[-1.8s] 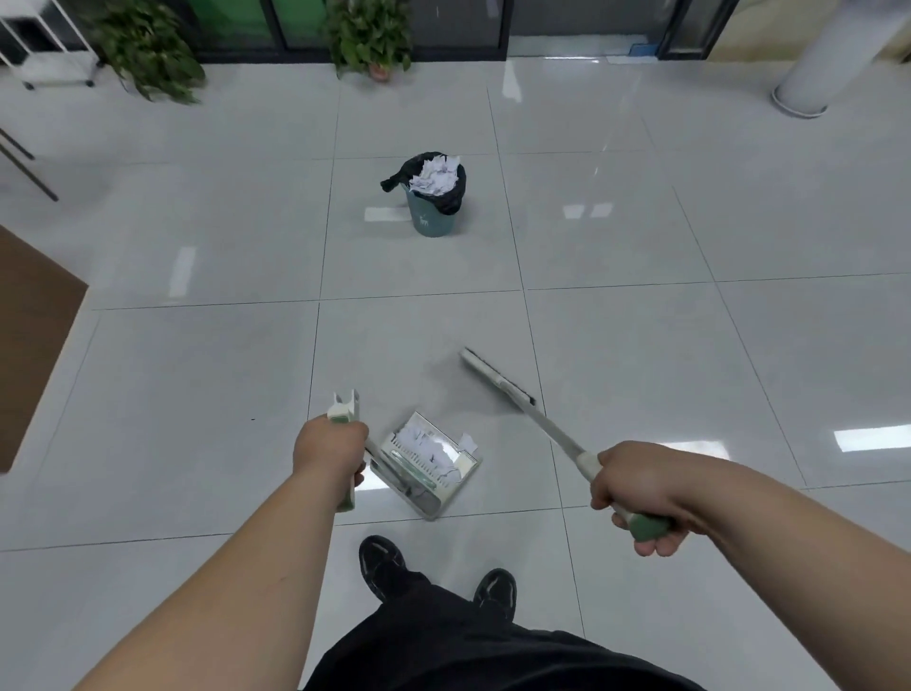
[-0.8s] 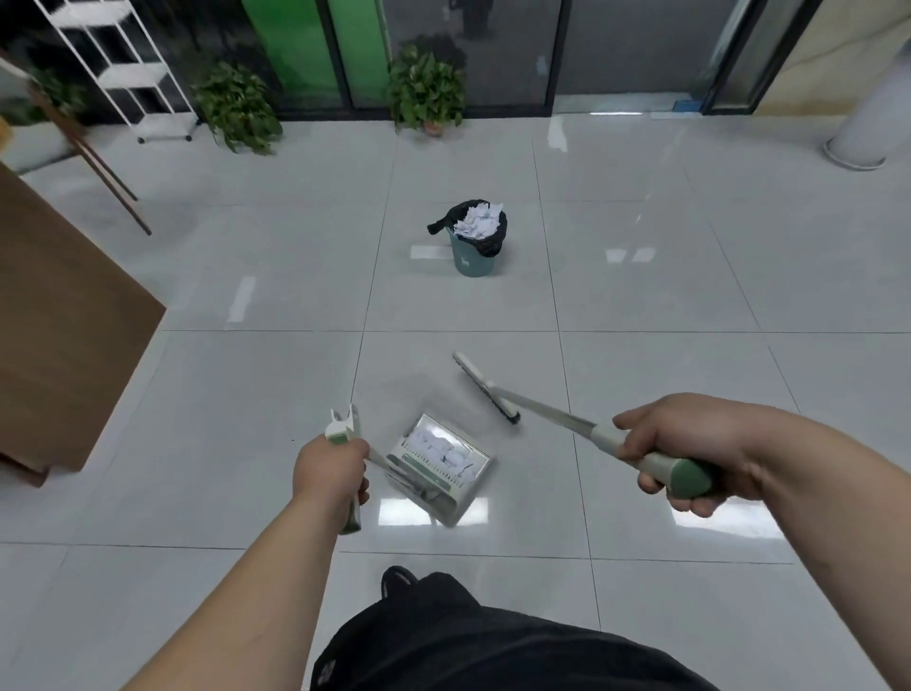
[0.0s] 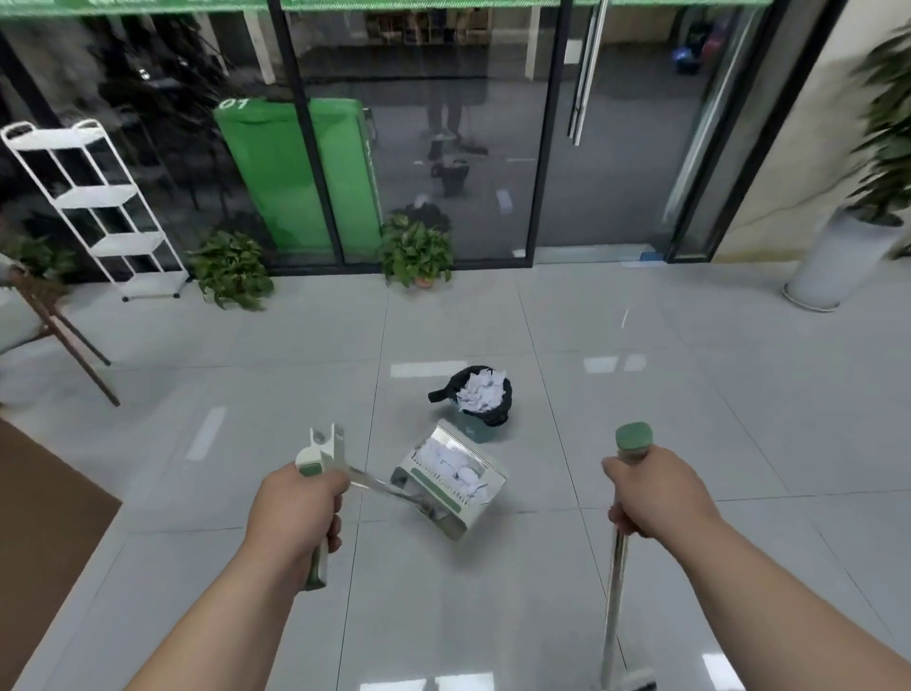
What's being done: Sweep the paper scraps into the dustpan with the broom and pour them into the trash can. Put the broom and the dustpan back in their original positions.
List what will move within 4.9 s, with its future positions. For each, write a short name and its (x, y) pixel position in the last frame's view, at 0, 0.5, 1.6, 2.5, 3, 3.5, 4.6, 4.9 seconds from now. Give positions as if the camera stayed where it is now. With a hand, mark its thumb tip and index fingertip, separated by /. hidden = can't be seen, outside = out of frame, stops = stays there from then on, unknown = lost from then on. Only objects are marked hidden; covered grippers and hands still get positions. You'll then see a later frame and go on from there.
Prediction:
broom with green-tipped white handle: (616, 577) (560, 398) (574, 306) (574, 343) (563, 379) (553, 382) (459, 327) (382, 285)
long-handled white dustpan: (446, 480) (429, 308) (486, 254) (471, 260) (469, 269) (457, 256) (366, 338) (355, 362)
white paper scraps: (454, 469) (432, 300) (498, 267) (478, 394) stops
left hand: (338, 489)/(332, 487) (355, 324)/(353, 322) (474, 303)/(481, 284) (423, 345)/(441, 318) (396, 349)/(424, 329) (383, 340)/(410, 315) (303, 321)/(307, 322) (327, 309)/(319, 321)
right hand: (614, 470)/(615, 487) (556, 332)/(561, 334) (547, 271)/(553, 268) (557, 298)/(563, 294) (555, 337)/(559, 339) (548, 340)/(553, 334) (459, 286)/(456, 283) (368, 238)/(362, 239)

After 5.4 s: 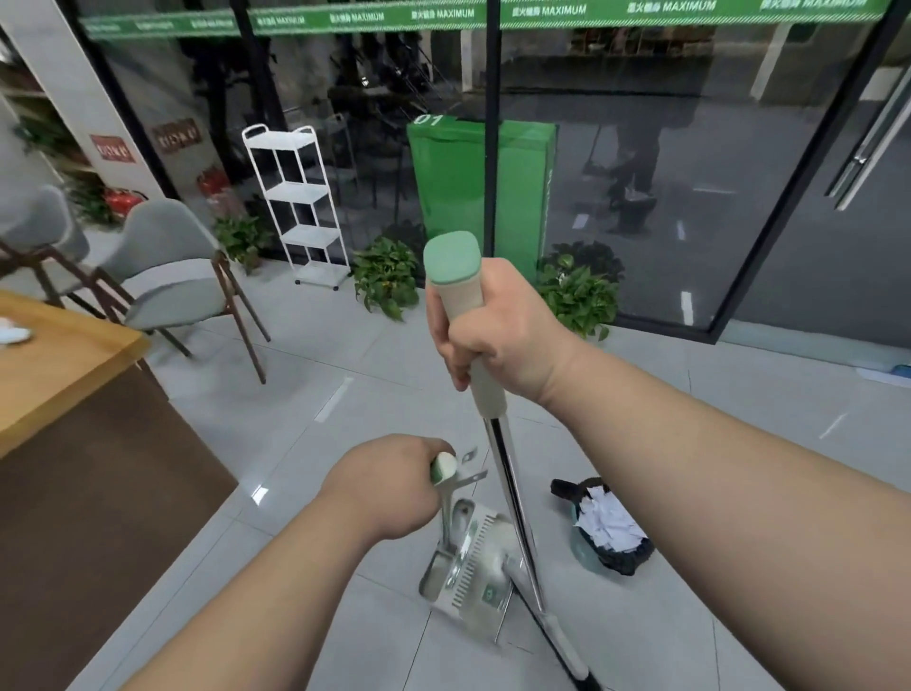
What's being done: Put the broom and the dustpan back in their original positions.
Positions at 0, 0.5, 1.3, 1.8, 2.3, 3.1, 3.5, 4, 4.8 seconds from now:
broom with green-tipped white handle: (507, 470) (555, 376) (624, 274) (518, 262) (370, 204) (362, 176) (385, 159) (401, 163) (417, 170)
long-handled white dustpan: (470, 570) (524, 530) (597, 444) (535, 382) (390, 307) (365, 243) (381, 220) (399, 205) (434, 194)
left hand: (430, 483)/(449, 461) (476, 431)/(480, 423) (531, 385)/(530, 384) (482, 351)/(480, 354) (369, 263)/(366, 268) (348, 212)/(349, 216) (371, 191)/(371, 196) (399, 181)/(402, 185) (426, 180)/(423, 181)
right hand: (462, 354)/(445, 341) (498, 226)/(484, 207) (566, 167)/(568, 153) (453, 177)/(455, 174) (347, 215)/(366, 227) (345, 177)/(342, 185) (371, 158)/(370, 164) (414, 177)/(426, 181) (444, 175)/(449, 182)

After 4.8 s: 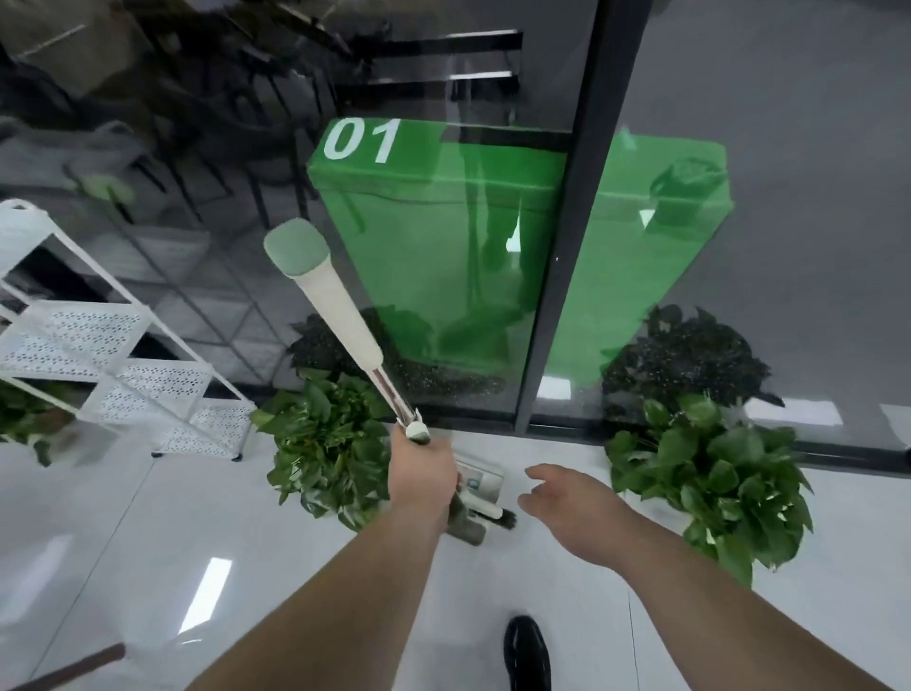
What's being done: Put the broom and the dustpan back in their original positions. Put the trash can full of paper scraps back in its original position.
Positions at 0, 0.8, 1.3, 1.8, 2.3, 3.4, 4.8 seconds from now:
broom with green-tipped white handle: (390, 395) (409, 373) (413, 362) stops
long-handled white dustpan: (471, 496) (485, 443) (453, 470) stops
white paper scraps: outside outside outside outside outside outside (755, 679)
left hand: (431, 441)/(415, 424) (463, 392)/(430, 403) (536, 513)/(504, 489) outside outside outside outside
right hand: (520, 488)/(522, 470) (536, 437)/(535, 420) (573, 511)/(586, 474) outside unknown

